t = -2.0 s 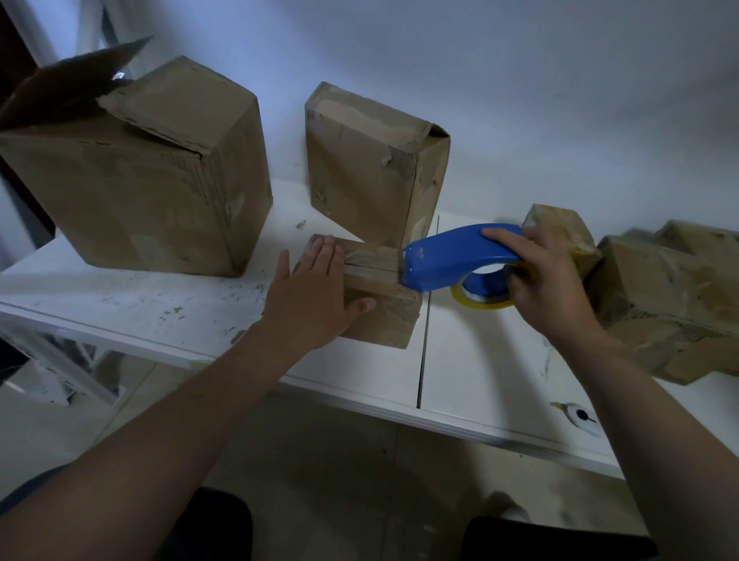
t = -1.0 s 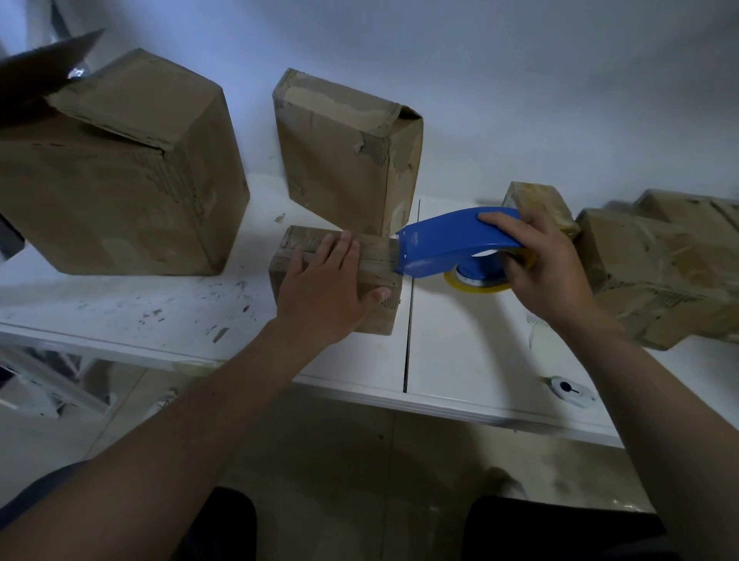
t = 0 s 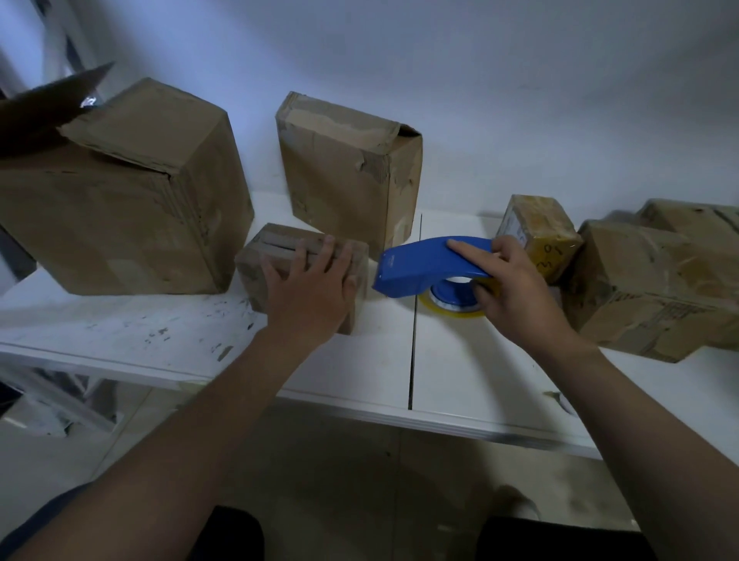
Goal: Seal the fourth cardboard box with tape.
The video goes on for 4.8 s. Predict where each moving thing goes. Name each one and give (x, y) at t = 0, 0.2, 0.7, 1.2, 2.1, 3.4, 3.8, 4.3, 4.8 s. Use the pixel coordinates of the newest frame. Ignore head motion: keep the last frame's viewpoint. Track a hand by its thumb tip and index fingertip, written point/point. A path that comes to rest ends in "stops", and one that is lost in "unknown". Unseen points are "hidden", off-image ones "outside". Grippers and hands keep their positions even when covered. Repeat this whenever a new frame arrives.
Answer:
small brown cardboard box: (303, 278) (302, 278) (304, 278) (304, 278) (324, 277) (344, 294) (347, 295) (351, 293) (352, 283)
blue tape dispenser with tape roll: (442, 274) (444, 278) (457, 283) (431, 288) (452, 313) (417, 322) (417, 322) (417, 322) (454, 320)
left hand: (355, 273)/(349, 238) (354, 271)/(347, 239) (356, 276)/(347, 241) (356, 274)/(350, 241) (349, 292)/(356, 259) (346, 310)/(342, 285) (338, 330)/(337, 290) (356, 313)/(349, 280) (364, 298)/(366, 270)
right hand: (479, 286)/(454, 238) (478, 291)/(461, 243) (494, 294)/(475, 246) (472, 275)/(435, 236) (479, 321)/(485, 310) (342, 301)/(333, 268) (342, 334)/(335, 272) (408, 276)/(396, 262) (482, 324)/(490, 299)

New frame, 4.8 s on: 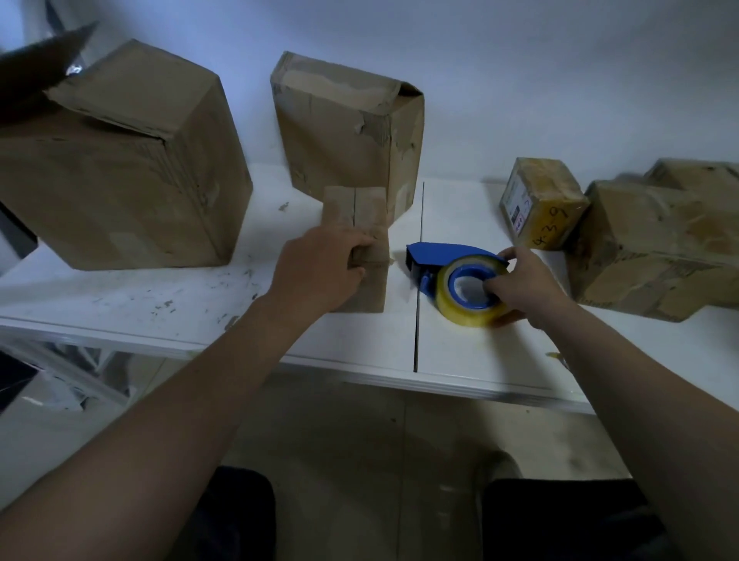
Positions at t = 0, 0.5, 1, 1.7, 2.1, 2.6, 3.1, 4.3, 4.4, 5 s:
blue tape dispenser with tape roll: (460, 279) (493, 209) (445, 216) (428, 204) (425, 210) (428, 223) (429, 212) (382, 209) (381, 211) (395, 217)
left hand: (368, 262)/(370, 235) (368, 210)/(377, 227) (370, 203)/(391, 223) (379, 191)/(380, 203) (377, 208)/(350, 181) (366, 233)/(345, 178) (346, 211)/(342, 216) (357, 210)/(353, 216) (355, 212)/(347, 224) (341, 206)/(331, 205)
right hand: (487, 288)/(495, 262) (494, 236)/(504, 164) (463, 242)/(469, 166) (457, 237)/(460, 168) (454, 239)/(457, 171) (460, 237)/(456, 171) (462, 234)/(462, 168) (443, 235)/(437, 179) (442, 235)/(435, 179) (456, 233)/(443, 186)

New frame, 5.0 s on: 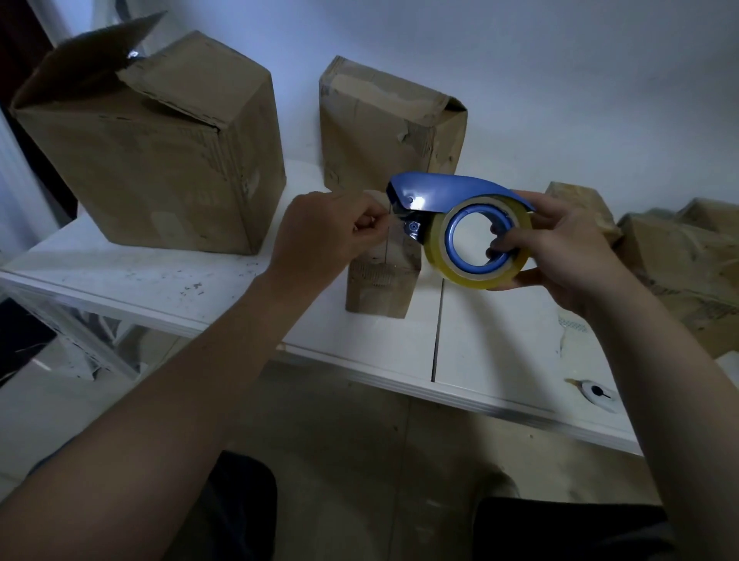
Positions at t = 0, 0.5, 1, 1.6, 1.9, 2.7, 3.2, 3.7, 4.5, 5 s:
blue tape dispenser with tape roll: (464, 227) (465, 221) (468, 217) (468, 229) (468, 232) (460, 253) (495, 261) (503, 265) (486, 269) (451, 271)
left hand: (386, 210)/(374, 209) (371, 195)/(389, 202) (379, 204)/(395, 230) (375, 230)/(379, 249) (382, 216)/(407, 268) (365, 240)/(362, 254) (347, 242)/(353, 261) (338, 244)/(340, 260) (342, 247)/(348, 251) (311, 245)/(321, 264)
right hand: (493, 249)/(487, 202) (491, 247)/(489, 198) (491, 242)/(495, 190) (496, 251)/(504, 190) (497, 252)/(505, 189) (498, 270)/(485, 211) (530, 282)/(526, 226) (537, 285)/(534, 232) (516, 290)/(507, 240) (483, 292)/(471, 241)

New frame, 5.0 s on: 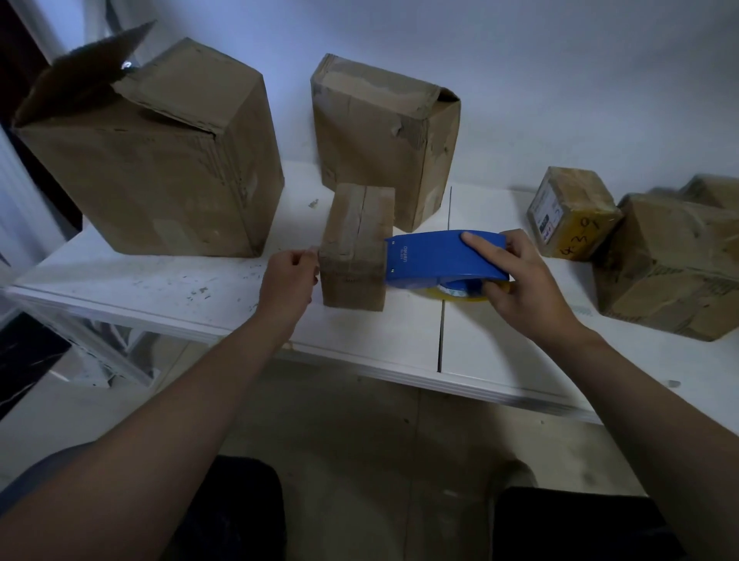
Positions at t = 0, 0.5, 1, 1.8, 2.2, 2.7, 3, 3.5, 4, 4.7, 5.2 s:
small brown cardboard box: (357, 246) (357, 246) (356, 243) (353, 243) (363, 244) (363, 241) (372, 238) (380, 239) (388, 242) (377, 240) (376, 237)
blue tape dispenser with tape roll: (451, 261) (451, 259) (446, 260) (447, 261) (472, 259) (475, 260) (474, 261) (472, 262) (490, 261) (460, 250) (481, 285)
left hand: (311, 244)/(322, 262) (317, 237)/(311, 237) (381, 235)/(346, 212) (360, 231)/(349, 217) (353, 235)/(352, 224) (352, 229)/(363, 223) (378, 231)/(365, 228) (401, 241)/(366, 228) (400, 242)/(365, 223) (407, 255)/(364, 226) (423, 249)/(365, 220)
right hand: (485, 280)/(469, 230) (488, 277)/(474, 228) (482, 279)/(467, 231) (482, 280)/(469, 234) (507, 279)/(494, 232) (513, 279)/(499, 229) (514, 281)/(496, 231) (511, 280)/(494, 230) (525, 281)/(513, 232) (483, 244)/(461, 206) (519, 295)/(515, 284)

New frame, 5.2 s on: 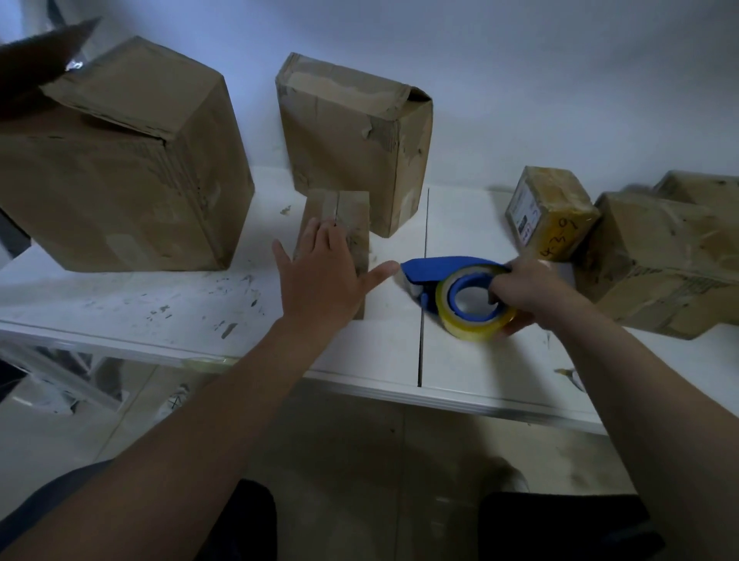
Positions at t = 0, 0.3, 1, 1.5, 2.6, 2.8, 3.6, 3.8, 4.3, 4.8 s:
small brown cardboard box: (334, 253) (335, 254) (341, 253) (342, 252) (332, 271) (332, 270) (334, 270) (333, 271) (330, 271) (324, 260)
blue tape dispenser with tape roll: (461, 293) (443, 296) stops
left hand: (397, 258)/(336, 228) (356, 230)/(342, 230) (333, 242)/(314, 259) (303, 249)/(318, 264) (344, 273)/(346, 248) (341, 285)/(340, 248) (300, 293)/(309, 258) (309, 297)/(312, 259) (308, 290)/(308, 259) (285, 267)/(288, 235)
right hand: (500, 301)/(495, 290) (485, 293)/(487, 290) (342, 238)/(376, 249) (385, 237)/(383, 277) (344, 261)/(329, 242) (344, 282)/(333, 244) (353, 298)/(337, 255) (352, 299)/(339, 255) (374, 255)/(346, 247) (347, 287)/(338, 248)

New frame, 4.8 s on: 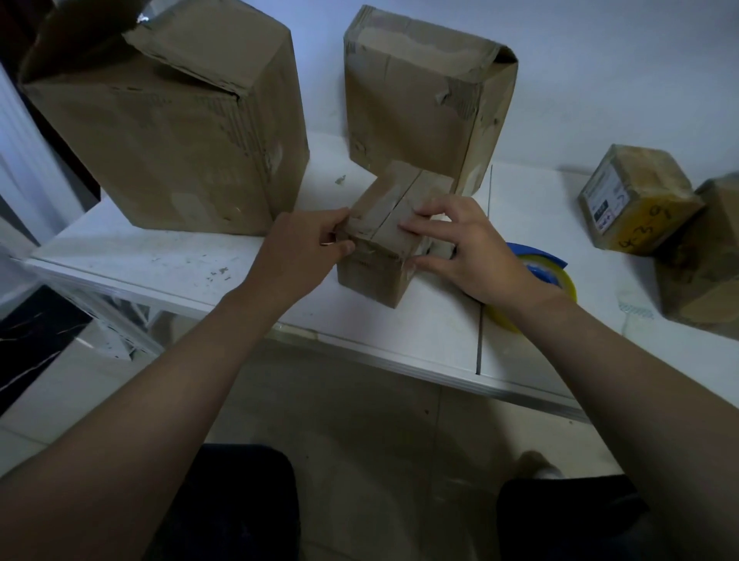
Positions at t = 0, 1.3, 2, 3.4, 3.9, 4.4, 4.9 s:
small brown cardboard box: (393, 234) (381, 245) (381, 246) (388, 239) stops
blue tape dispenser with tape roll: (533, 281) (533, 281) (533, 281) (558, 219) (527, 208) (497, 221) (500, 231)
left hand: (350, 238)/(354, 204) (372, 255)/(369, 220) (380, 256)/(379, 226) (389, 180)/(397, 191) (401, 171)/(411, 198) (386, 223)/(379, 228) (344, 206)/(339, 230)
right hand: (411, 264)/(404, 222) (416, 243)/(416, 194) (390, 273)/(395, 223) (561, 238)/(587, 183) (537, 225)/(563, 165) (527, 234)/(530, 147) (531, 248)/(522, 180)

